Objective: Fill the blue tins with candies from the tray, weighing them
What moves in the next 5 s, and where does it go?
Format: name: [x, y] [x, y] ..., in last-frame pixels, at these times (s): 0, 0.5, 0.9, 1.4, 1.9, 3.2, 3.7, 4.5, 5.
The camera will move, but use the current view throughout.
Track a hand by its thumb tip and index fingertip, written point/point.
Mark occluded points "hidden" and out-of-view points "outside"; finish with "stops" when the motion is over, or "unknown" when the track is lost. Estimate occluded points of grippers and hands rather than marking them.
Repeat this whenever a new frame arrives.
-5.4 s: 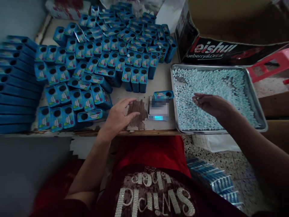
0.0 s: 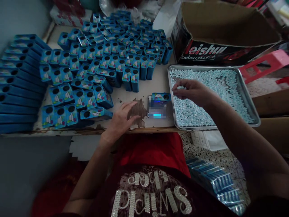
handful of pale blue candies: [177, 91] [168, 94] [190, 102] [194, 117] [199, 107] [198, 104] [172, 89] [185, 96] [172, 90]
left hand: [138, 114]/[138, 102] [136, 115]/[137, 103] [144, 114]/[144, 110] [171, 124]/[169, 121] [166, 122]/[167, 123] [162, 94]/[162, 94] [136, 98]/[137, 96] [135, 108]/[133, 104] [135, 108]/[133, 103]
right hand: [168, 94]/[173, 92] [167, 97]/[163, 96] [185, 98]/[185, 96] [188, 117]/[188, 116] [196, 102]/[195, 103] [194, 96]/[195, 101] [167, 89]/[167, 87] [177, 90]/[183, 93] [167, 91]/[170, 89]

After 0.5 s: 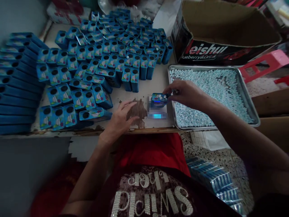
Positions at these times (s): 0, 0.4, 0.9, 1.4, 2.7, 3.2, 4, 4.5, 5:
handful of pale blue candies: [169, 95] [191, 102] [195, 118] [199, 108] [198, 104] [172, 89] [186, 97] [173, 91] [176, 89]
left hand: [136, 116]/[137, 103] [144, 115]/[144, 111] [171, 124]/[169, 121] [166, 122]/[168, 123] [162, 95]/[163, 94] [136, 99]/[137, 96] [135, 109]/[133, 104] [135, 108]/[133, 104] [137, 111]/[135, 106]
right hand: [167, 98]/[163, 96] [186, 99]/[185, 97] [189, 118]/[189, 116] [197, 102]/[196, 104] [195, 96]/[196, 101] [167, 90]/[168, 88] [178, 90]/[184, 94] [168, 91]/[171, 89] [174, 91]/[175, 89]

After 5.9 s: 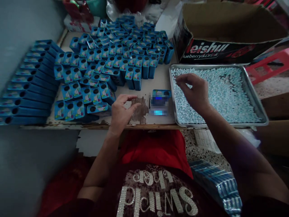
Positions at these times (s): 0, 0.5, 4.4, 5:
blue candy tin: [105, 90] [105, 90] [105, 90] [127, 88]
bunch of blue tins: [81, 101] [81, 101] [84, 102] [110, 98]
left hand: [139, 103]/[137, 97] [155, 101]/[152, 80] [81, 122]/[53, 95] [106, 118]/[93, 85]
right hand: [178, 82]/[175, 83] [188, 93]/[187, 91] [123, 122]/[119, 98] [123, 111]/[135, 86]

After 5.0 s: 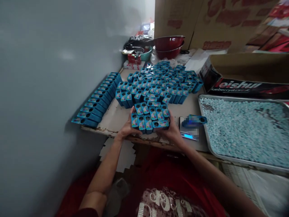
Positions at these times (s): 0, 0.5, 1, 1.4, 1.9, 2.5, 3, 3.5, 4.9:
handful of pale blue candies: hidden hidden [224, 136] [237, 137] [226, 124] [208, 118] [234, 119] [222, 126] [222, 122]
left hand: [145, 132]/[137, 105] [136, 132]/[122, 113] [138, 131]/[130, 120] [163, 136]/[168, 129] [178, 144]/[185, 140] [171, 143]/[176, 139] [175, 146]/[182, 143] [173, 145]/[179, 141] [176, 147]/[181, 146]
right hand: [156, 129]/[168, 109] [184, 144]/[183, 130] [220, 135]/[222, 131] [229, 132]/[230, 131] [217, 126]/[220, 126] [205, 123]/[199, 119] [228, 117]/[231, 116] [211, 120]/[217, 124] [215, 123]/[215, 121]

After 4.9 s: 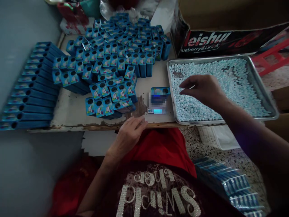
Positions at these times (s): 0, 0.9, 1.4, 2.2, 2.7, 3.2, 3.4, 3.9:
handful of pale blue candies: [184, 89] [167, 88] hidden hidden hidden hidden hidden hidden
handful of pale blue candies: hidden hidden [184, 103] [188, 92] [168, 87] [167, 84] [167, 86] hidden
left hand: [142, 125]/[147, 123] [150, 113]/[155, 107] [148, 115]/[152, 111] [145, 120]/[150, 117] [137, 120]/[143, 118] [138, 120]/[142, 117] [140, 121]/[143, 118] [134, 101]/[140, 94]
right hand: [178, 91]/[178, 89] [166, 86]/[160, 88] [185, 105]/[180, 103] [180, 89]/[183, 90] [163, 89]/[165, 89] [163, 83]/[164, 85] [163, 86]/[163, 87] [192, 84]/[193, 86]

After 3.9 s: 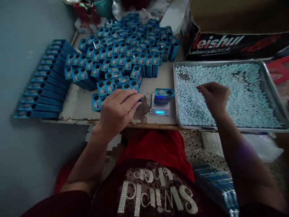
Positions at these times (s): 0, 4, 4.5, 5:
handful of pale blue candies: hidden hidden [202, 99] [179, 90]
left hand: [137, 101]/[144, 94] [112, 100]/[116, 92] [141, 103]/[146, 91] [151, 108]/[154, 99]

